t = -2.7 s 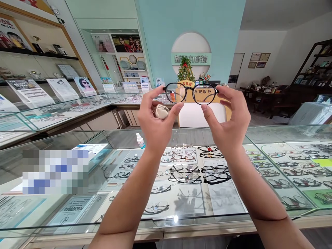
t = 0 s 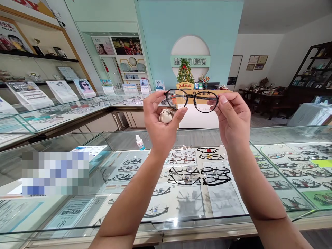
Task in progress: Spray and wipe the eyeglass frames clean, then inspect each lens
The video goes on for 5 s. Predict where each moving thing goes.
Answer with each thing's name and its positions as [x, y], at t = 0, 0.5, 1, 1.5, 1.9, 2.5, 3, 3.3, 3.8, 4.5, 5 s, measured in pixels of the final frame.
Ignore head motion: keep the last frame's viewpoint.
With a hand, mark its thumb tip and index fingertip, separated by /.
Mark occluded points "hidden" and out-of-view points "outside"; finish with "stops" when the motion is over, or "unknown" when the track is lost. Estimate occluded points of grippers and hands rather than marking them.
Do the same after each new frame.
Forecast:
round black eyeglasses with orange tag: [191, 100] [191, 101] [193, 98] [190, 104] [214, 126] [212, 162] [213, 166] stops
black eyeglasses with yellow tag: [212, 157] [212, 157] [212, 157] [212, 157] [212, 157] [212, 157] [212, 157] [212, 157] [211, 155] [204, 145] [202, 150]
cream cleaning cloth: [167, 116] [164, 118] [178, 135] [183, 141] [174, 150] [162, 142] [166, 143] [166, 143] [167, 143] [178, 159] [180, 159]
left hand: [189, 112]/[166, 93] [191, 112]/[164, 96] [178, 97]/[182, 103] [191, 103]/[191, 120] [184, 123]/[182, 130] [168, 138]/[167, 143] [172, 140]/[170, 145] [171, 143]/[170, 144] [173, 144]/[172, 145] [185, 139]/[178, 143] [191, 146]/[188, 147]
right hand: [221, 99]/[217, 99] [217, 99]/[214, 101] [203, 111]/[201, 102] [193, 121]/[193, 118] [208, 128]/[208, 126] [213, 159]/[213, 162] [212, 162]/[215, 165] [214, 151]/[215, 153] [214, 152]/[213, 152] [206, 144]/[204, 141] [203, 147]/[202, 148]

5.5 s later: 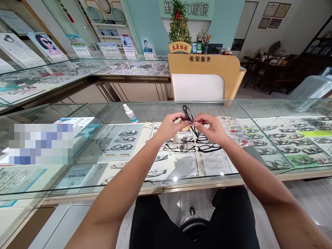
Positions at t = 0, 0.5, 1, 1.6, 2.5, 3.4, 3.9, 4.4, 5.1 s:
black eyeglasses with yellow tag: [191, 121] [192, 123] [197, 121] [201, 114] [212, 104] [215, 110] [221, 102] [217, 103] [218, 105]
cream cleaning cloth: [176, 124] [180, 123] [179, 122] [168, 116] [181, 124] [164, 116] [157, 112] [153, 126] [153, 126]
left hand: [190, 122]/[189, 123] [189, 125]/[191, 124] [186, 121]/[188, 121] [175, 109]/[173, 105] [192, 121]/[189, 121] [200, 131]/[200, 134] [163, 109]/[161, 108] [138, 106]/[127, 100] unknown
right hand: [193, 122]/[194, 126] [193, 125]/[194, 125] [197, 123]/[199, 123] [200, 114]/[203, 116] [211, 104]/[208, 105] [215, 113]/[205, 114] [225, 102]/[217, 105] [222, 100]/[218, 104] [220, 103]/[213, 108]

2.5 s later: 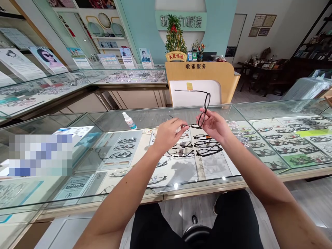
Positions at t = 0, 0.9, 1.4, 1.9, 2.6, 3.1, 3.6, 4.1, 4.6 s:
black eyeglasses with yellow tag: [205, 110] [206, 117] [214, 108] [212, 108] [209, 111] [197, 116] [189, 126] [194, 119] [198, 114]
cream cleaning cloth: [178, 129] [162, 122] [156, 119] [152, 132] stops
small white spray bottle: [130, 121] [130, 121] [130, 121] hidden hidden [159, 121] [174, 129] [177, 133] [140, 111]
left hand: [188, 126]/[187, 127] [197, 135]/[197, 138] [161, 115]/[159, 115] [136, 114]/[126, 109] unknown
right hand: [206, 110]/[203, 110] [209, 118]/[200, 119] [218, 107]/[211, 110] [216, 105]/[212, 109] [213, 108]/[207, 113] [201, 116]/[197, 121] [191, 125]/[189, 131] [196, 118]/[194, 124] [202, 113]/[197, 117]

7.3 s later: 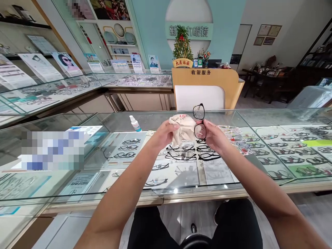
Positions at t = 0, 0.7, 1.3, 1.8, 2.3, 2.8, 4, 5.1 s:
black eyeglasses with yellow tag: [200, 122] [200, 120] [205, 117] [199, 122] [198, 122] [197, 124] [202, 121] [195, 130]
cream cleaning cloth: [182, 129] [193, 143] [198, 142] [201, 142] [200, 143] [193, 142] [195, 138] [186, 133]
left hand: [180, 126]/[185, 123] [199, 136]/[196, 131] [198, 131]/[195, 136] [203, 134]/[193, 132] [204, 137]/[200, 135] [197, 126]/[195, 132] [193, 125]/[188, 137] [191, 128]/[190, 127]
right hand: [204, 120]/[198, 123] [203, 122]/[199, 125] [207, 119]/[203, 122] [201, 124]/[197, 128] [200, 124]/[196, 127] [197, 127]/[199, 141] [201, 124]/[196, 125] [195, 132]/[193, 137]

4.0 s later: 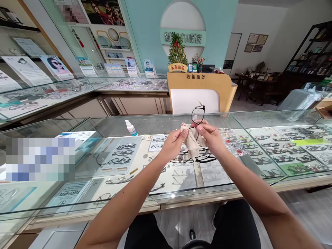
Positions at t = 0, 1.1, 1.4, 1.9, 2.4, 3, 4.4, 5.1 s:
black eyeglasses with yellow tag: [197, 124] [190, 133] [191, 134] [189, 137] [191, 136] [191, 135] [201, 123] [200, 124]
cream cleaning cloth: [190, 140] [182, 135] [184, 137] [183, 143] [183, 138] [184, 135] [183, 139] [183, 139]
left hand: [189, 128]/[185, 139] [187, 131]/[186, 130] [192, 138]/[188, 131] [188, 128]/[186, 136] [193, 137]/[187, 133] [187, 131]/[184, 134] [189, 132]/[184, 134] [186, 129]/[185, 128]
right hand: [197, 127]/[192, 128] [191, 134]/[189, 140] [190, 135]/[190, 142] [188, 141]/[187, 145] [191, 135]/[190, 143] [191, 134]/[190, 143] [205, 120]/[198, 126] [204, 122]/[198, 127]

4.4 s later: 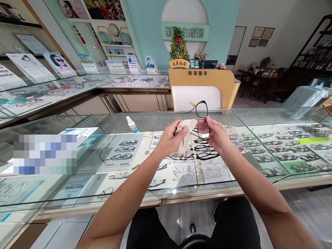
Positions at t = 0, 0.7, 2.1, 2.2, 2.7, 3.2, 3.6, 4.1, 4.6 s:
black eyeglasses with yellow tag: [203, 120] [201, 121] [211, 116] [211, 115] [210, 116] [210, 116] [208, 110] [204, 95] [180, 57]
cream cleaning cloth: [184, 136] [184, 136] [153, 142] [141, 144] [121, 148] [106, 158] stops
left hand: [190, 129]/[186, 131] [187, 125]/[186, 125] [137, 104]/[147, 109] [124, 103]/[137, 110] [110, 101]/[109, 109] [107, 116]/[98, 120] [195, 116]/[190, 84] [196, 103]/[189, 71] [174, 79]/[143, 39]
right hand: [206, 117]/[200, 123] [206, 119]/[199, 123] [215, 113]/[208, 118] [216, 112]/[209, 118] [215, 113]/[209, 117] [214, 113]/[207, 119] [213, 106]/[206, 116] [205, 85]/[203, 106] [209, 80]/[223, 47]

